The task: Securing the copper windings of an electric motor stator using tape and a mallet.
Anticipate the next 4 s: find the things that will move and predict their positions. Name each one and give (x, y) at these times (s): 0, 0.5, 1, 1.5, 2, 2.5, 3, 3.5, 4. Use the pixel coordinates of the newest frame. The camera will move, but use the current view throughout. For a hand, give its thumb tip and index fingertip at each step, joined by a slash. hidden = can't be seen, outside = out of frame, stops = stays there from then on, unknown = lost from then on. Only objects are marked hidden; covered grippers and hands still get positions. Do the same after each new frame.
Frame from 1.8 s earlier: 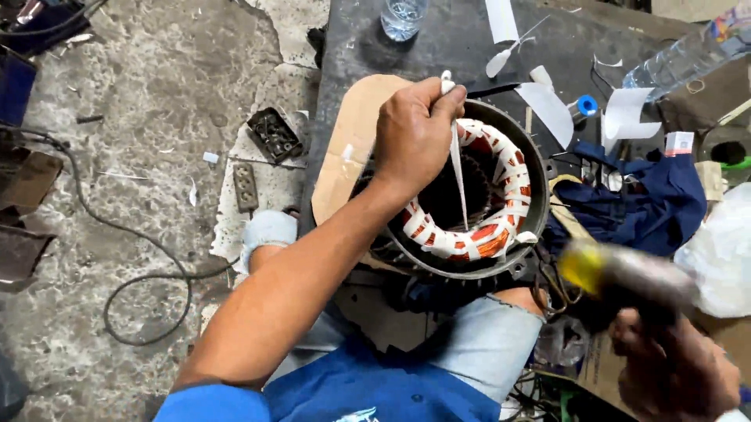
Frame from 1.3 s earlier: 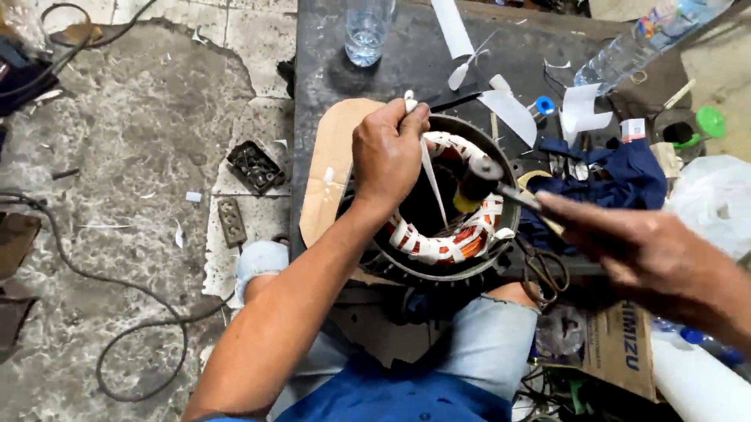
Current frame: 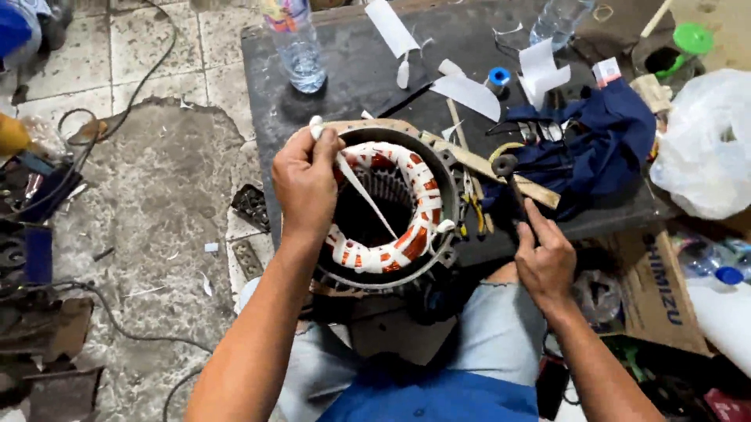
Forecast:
mallet with yellow face and dark handle: (515, 197) (480, 224) (499, 242) (499, 242) (499, 242) (499, 242) hidden hidden hidden
flat wooden stick: (499, 176) (499, 176) (499, 176) (485, 164) (552, 129) (532, 255) (374, 308) (377, 341) (413, 314)
left hand: (331, 128)/(345, 146) (329, 128)/(343, 146) (330, 125)/(344, 145) (335, 126)/(347, 145) (329, 130)/(341, 154) (334, 127)/(341, 155) (334, 127)/(344, 147) (332, 127)/(329, 160) (334, 123)/(329, 160)
right hand: (524, 222)/(528, 197) (480, 215)/(483, 204) (566, 174)/(558, 165) (483, 186)/(487, 163) (533, 149)/(551, 140) (595, 201)/(621, 239) (494, 298)/(479, 287) (482, 324)/(489, 341) (529, 265)/(518, 288)

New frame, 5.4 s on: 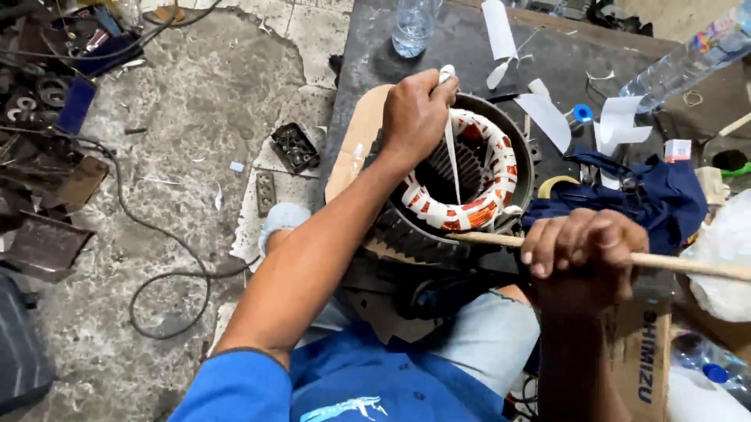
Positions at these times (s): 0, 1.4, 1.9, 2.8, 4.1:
flat wooden stick: hidden (605, 169) (575, 145) (575, 145) hidden
white binding tape strip: (449, 138) (450, 131) (450, 133) (488, 110) (490, 131)
left hand: (454, 81)/(444, 109) (453, 79)/(451, 103) (453, 79)/(451, 105) (508, 104)/(504, 121) (474, 144)/(483, 137)
right hand: (597, 230)/(582, 266) (555, 176)/(562, 177) (555, 180)/(574, 173) (491, 130)/(467, 134) (490, 129)/(490, 126)

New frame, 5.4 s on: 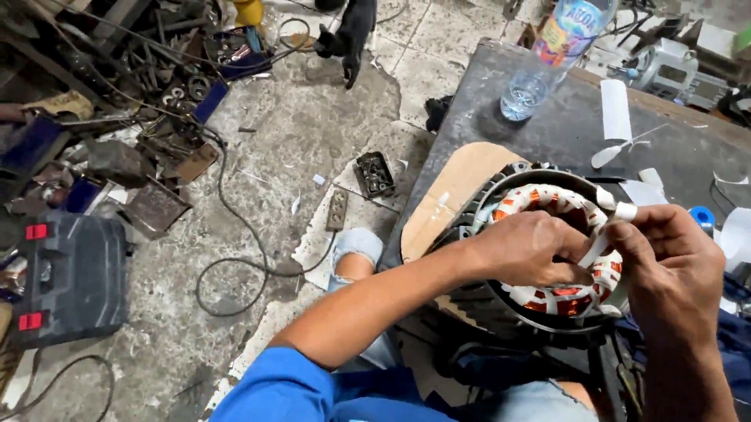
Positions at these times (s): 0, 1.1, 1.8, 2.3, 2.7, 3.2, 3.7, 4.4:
white binding tape strip: (608, 229) (626, 242) (630, 248) (634, 248) (653, 300) (619, 350) (600, 358) (586, 368)
left hand: (590, 282)/(567, 273) (611, 286)/(582, 276) (612, 285)/(575, 278) (580, 295)/(540, 287) (583, 358)/(556, 295) (579, 345)/(540, 304) (547, 335)/(541, 288) (547, 367)/(558, 301)
right hand: (614, 224)/(623, 223) (620, 252)/(631, 248) (625, 258)/(638, 256) (630, 261)/(647, 263) (647, 313)/(644, 313) (605, 367)/(613, 374) (586, 377)/(593, 380) (565, 384)/(572, 386)

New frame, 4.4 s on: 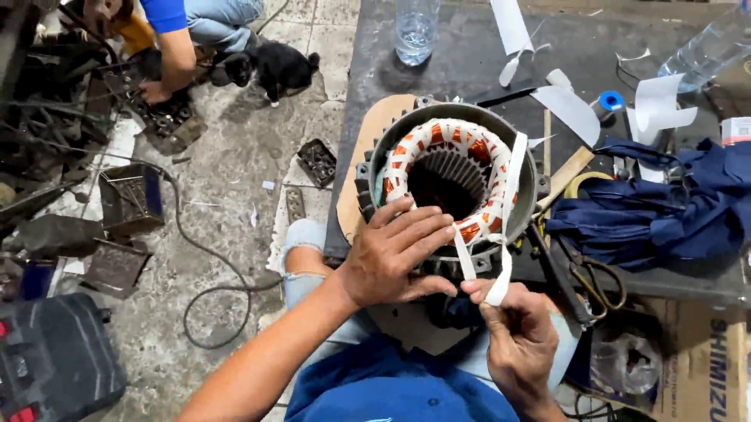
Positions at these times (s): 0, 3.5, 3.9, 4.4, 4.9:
white binding tape strip: (500, 281) (596, 303) (491, 223) (490, 230) (581, 290)
left hand: (460, 294)/(455, 229) (455, 266)/(456, 227) stops
right hand: (486, 302)/(491, 303) (732, 302)/(724, 261) (533, 176)/(505, 159) (537, 182)/(518, 198) (731, 261)/(715, 319)

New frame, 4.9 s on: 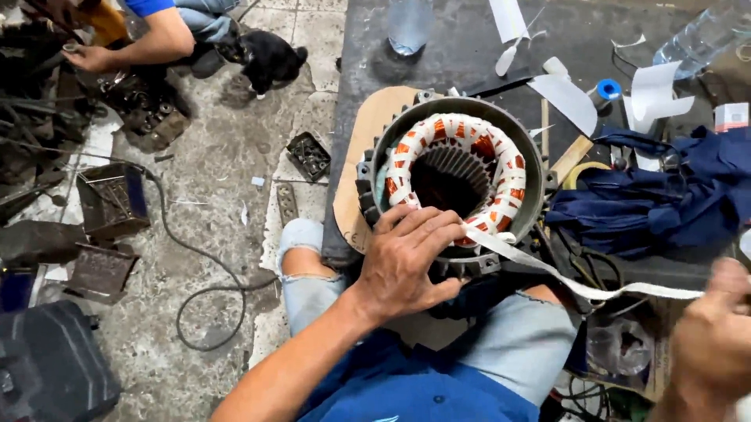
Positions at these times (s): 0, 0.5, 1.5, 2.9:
white binding tape strip: (581, 288) (485, 244) (483, 292) (466, 303)
left hand: (459, 270)/(462, 231) (456, 273)/(454, 239) (465, 286)/(470, 236) (450, 247)/(472, 239)
right hand: (731, 259)/(714, 316) (501, 254)/(502, 241) (514, 279)/(499, 263) (480, 379)/(486, 360)

